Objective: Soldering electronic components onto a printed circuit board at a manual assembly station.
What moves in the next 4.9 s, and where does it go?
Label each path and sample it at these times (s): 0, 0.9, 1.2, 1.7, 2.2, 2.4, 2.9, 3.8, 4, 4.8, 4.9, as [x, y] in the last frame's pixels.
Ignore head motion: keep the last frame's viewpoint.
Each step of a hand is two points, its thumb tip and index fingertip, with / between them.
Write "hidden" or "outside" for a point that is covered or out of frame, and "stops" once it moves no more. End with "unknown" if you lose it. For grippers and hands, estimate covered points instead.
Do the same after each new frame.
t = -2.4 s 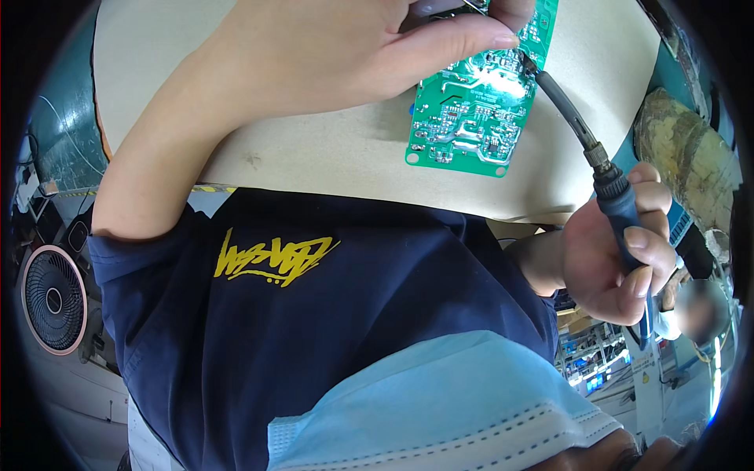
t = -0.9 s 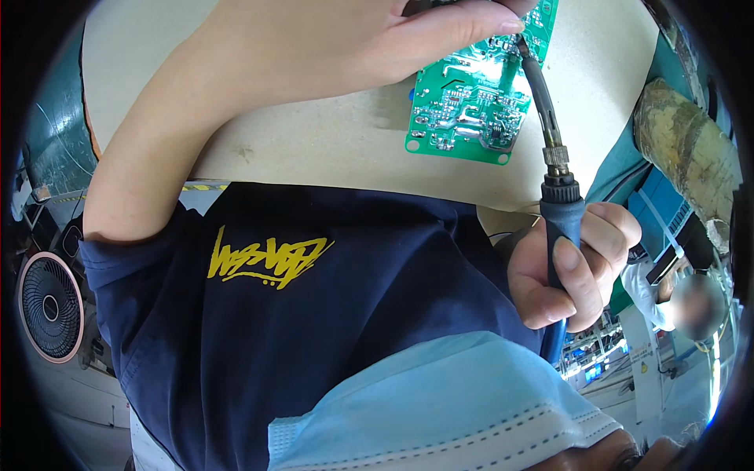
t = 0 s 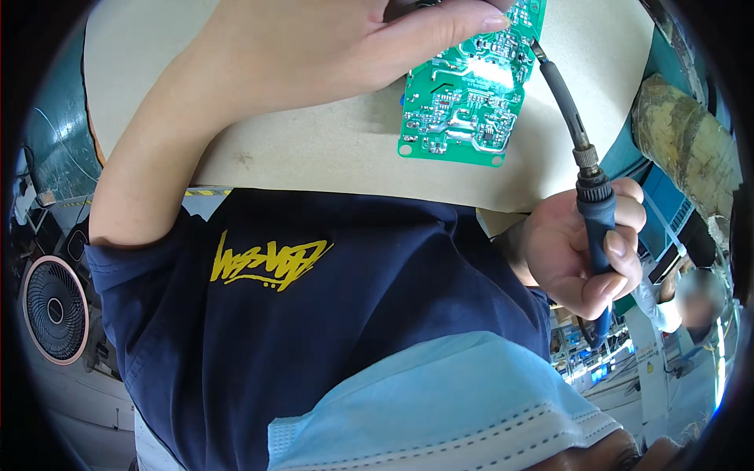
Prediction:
blue-handled soldering iron: [595, 195] [583, 190] [580, 186] [581, 186] [579, 186] [579, 186] [587, 190] [685, 290] [617, 232] [576, 206] [575, 206]
thin silver solder wire: [57, 135] [57, 135] [60, 133] [473, 10] [478, 11] [478, 12] [476, 11] [56, 145] [58, 142] [470, 6] [469, 7]
left hand: [477, 24]/[490, 16] [476, 23]/[491, 18] [486, 24]/[498, 26] [489, 32]/[499, 32] [493, 34]/[506, 29] [487, 30]/[500, 31] [482, 31]/[492, 31] [467, 20]/[487, 22] [452, 18]/[463, 15] [467, 18]/[466, 7] [467, 20]/[466, 10]
right hand: [608, 296]/[613, 246] [600, 277]/[606, 229] [599, 275]/[603, 226] [597, 276]/[603, 226] [595, 277]/[597, 229] [597, 276]/[597, 230] [596, 284]/[601, 236] [652, 331]/[685, 310] [610, 341]/[634, 290] [574, 339]/[582, 270] [575, 340]/[581, 271]

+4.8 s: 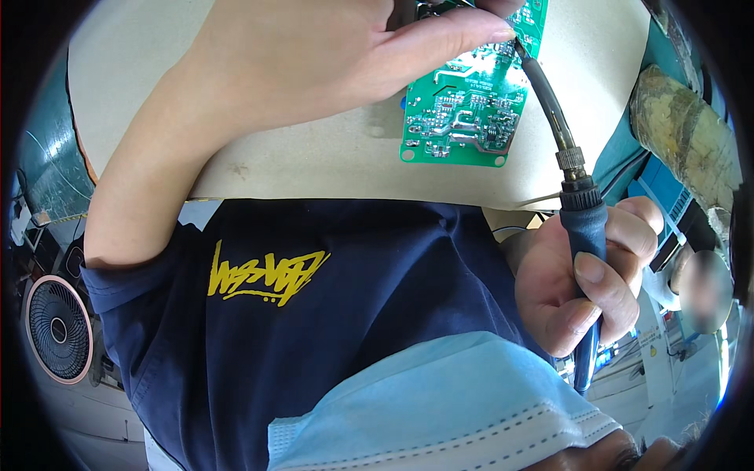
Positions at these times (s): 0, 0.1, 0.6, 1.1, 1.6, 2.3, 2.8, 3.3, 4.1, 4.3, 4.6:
blue-handled soldering iron: [581, 206] [580, 206] [578, 206] [597, 213] [587, 204] [614, 139] [691, 242] [679, 182] [673, 145] [672, 127] [656, 82]
green circuit board: [474, 71] [473, 71] [471, 72] [471, 72] [473, 72] [457, 53] outside hidden hidden hidden hidden
thin silver solder wire: [471, 5] [470, 5] [50, 162] [48, 162] [50, 162] hidden hidden hidden hidden hidden hidden
left hand: [468, 17]/[468, 6] [468, 19]/[468, 8] [473, 19]/[472, 9] [474, 16]/[473, 4] [466, 23]/[469, 14] outside [449, 53]/outside unknown
right hand: [581, 336]/[588, 271] [581, 338]/[587, 271] [581, 340]/[588, 270] [597, 328]/[605, 271] [595, 313]/[603, 255] [524, 250]/[606, 153] [661, 269]/[686, 250] [640, 243]/[668, 203] [645, 221]/[667, 173] [646, 201]/[668, 153] [619, 142]/[645, 99]

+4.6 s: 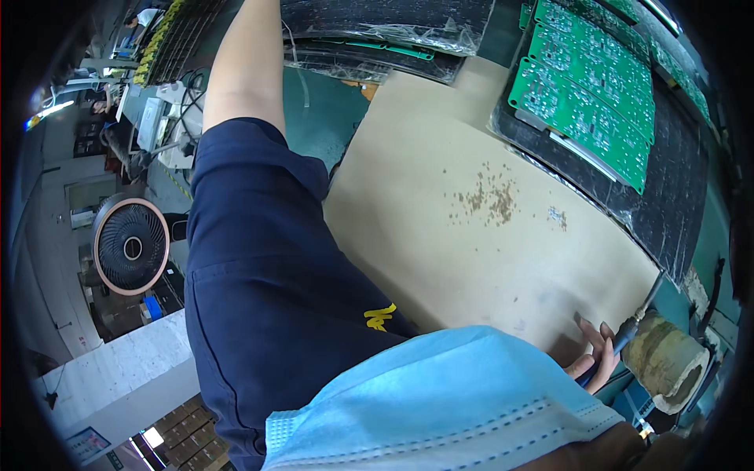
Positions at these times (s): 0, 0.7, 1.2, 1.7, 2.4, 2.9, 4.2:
blue-handled soldering iron: [628, 330] [624, 331] [615, 355] [595, 319] [630, 311] [609, 294] [609, 298]
green circuit board: hidden hidden [334, 125] [535, 342] [538, 320] stops
thin silver solder wire: [297, 65] [297, 76] [290, 133] [290, 292] [365, 214] [404, 203] [405, 199]
left hand: outside outside [281, 122]/[306, 146] [487, 350]/[492, 335] [564, 211]/[563, 207] [557, 211]/[553, 211] [560, 221]/[560, 221]
right hand: [593, 365]/[617, 341] [593, 365]/[613, 340] [591, 398]/[610, 363] [532, 341]/[576, 327] [651, 365]/[643, 312] [626, 343]/[626, 299] [626, 347]/[627, 303]

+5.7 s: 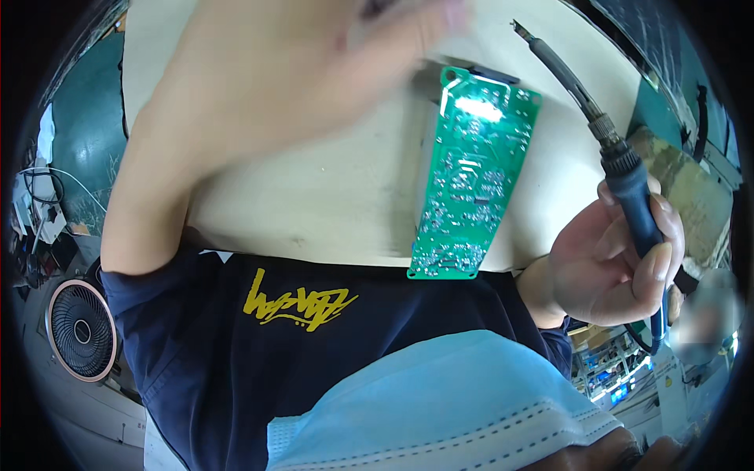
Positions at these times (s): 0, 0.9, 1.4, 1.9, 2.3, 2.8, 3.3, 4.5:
blue-handled soldering iron: [623, 171] [554, 269] [549, 265] [550, 263] [551, 263] [552, 265] [553, 270] [560, 283]
green circuit board: [474, 174] [479, 211] [475, 207] [475, 204] [476, 200] [470, 196] [477, 202] [477, 190]
thin silver solder wire: [77, 184] [474, 147] [469, 146] [470, 147] [471, 141] [461, 138] [468, 144] [466, 129]
left hand: [431, 42]/[433, 7] [483, 159]/[492, 158] [469, 150]/[480, 159] [473, 154]/[485, 163] [475, 157]/[491, 162] [461, 148]/[474, 157] [475, 157]/[490, 162] [450, 145]/[470, 144]
right hand: [663, 275]/[659, 183] [564, 335]/[572, 304] [561, 333]/[569, 299] [562, 330]/[569, 296] [564, 329]/[569, 296] [562, 329]/[566, 297] [561, 341]/[568, 308] [556, 356]/[569, 327]

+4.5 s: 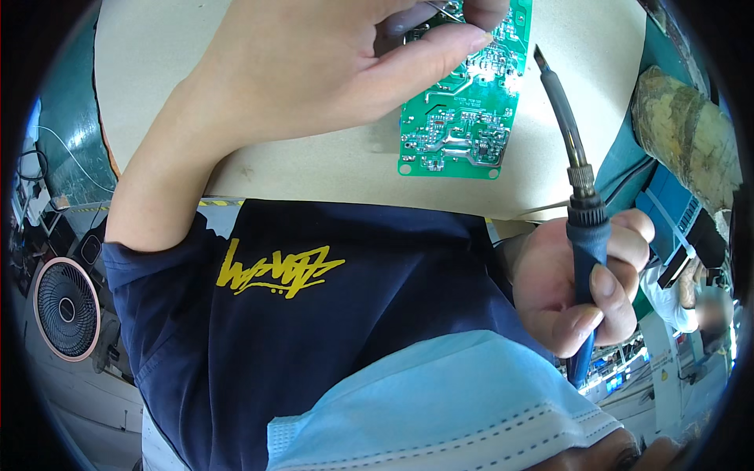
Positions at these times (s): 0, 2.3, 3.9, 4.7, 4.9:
blue-handled soldering iron: [587, 219] [641, 109] [629, 66] [526, 7] [482, 10]
green circuit board: hidden hidden hidden [427, 63] [393, 60]
thin silver solder wire: [445, 13] hidden hidden [30, 193] hidden
right hand: [583, 324]/[604, 280] [626, 209]/[650, 144] [548, 128]/[612, 90] [411, 112]/[461, 38] [393, 126]/[418, 55]

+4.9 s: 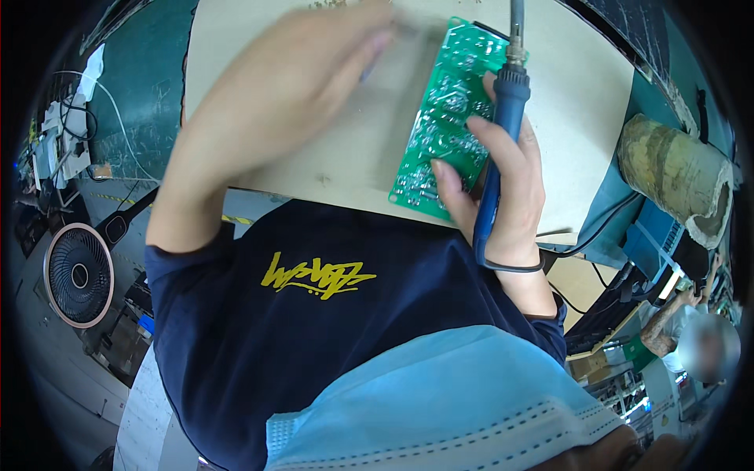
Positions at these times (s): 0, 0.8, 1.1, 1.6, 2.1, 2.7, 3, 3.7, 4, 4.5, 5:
blue-handled soldering iron: [511, 88] [573, 66] [562, 61] [559, 62] [559, 63] [576, 71] [614, 135] [581, 222] [551, 220] [544, 213] [543, 210]
green circuit board: [455, 118] [451, 102] [451, 102] [451, 102] [451, 102] [451, 102] [457, 116] [464, 111] [467, 119] stops
thin silver solder wire: [120, 124] [167, 48] [176, 42] [177, 41] [170, 41] [168, 29] [474, 174] [506, 56] [483, 81] [449, 69] [455, 80]
left hand: [378, 42]/[384, 39] outside outside outside outside outside [389, 237]/[460, 181] [481, 101]/[489, 50] [458, 86]/[464, 78] [458, 79]/[459, 79] [460, 90]/[465, 87]
right hand: [445, 162]/[471, 117] [646, 137]/[604, 80] [634, 127]/[586, 76] [635, 127]/[587, 73] [622, 113]/[581, 72] [642, 126]/[602, 73] [667, 220]/[644, 164] [606, 294]/[594, 255] [566, 305]/[559, 256] [561, 302]/[553, 247] [560, 302]/[553, 245]

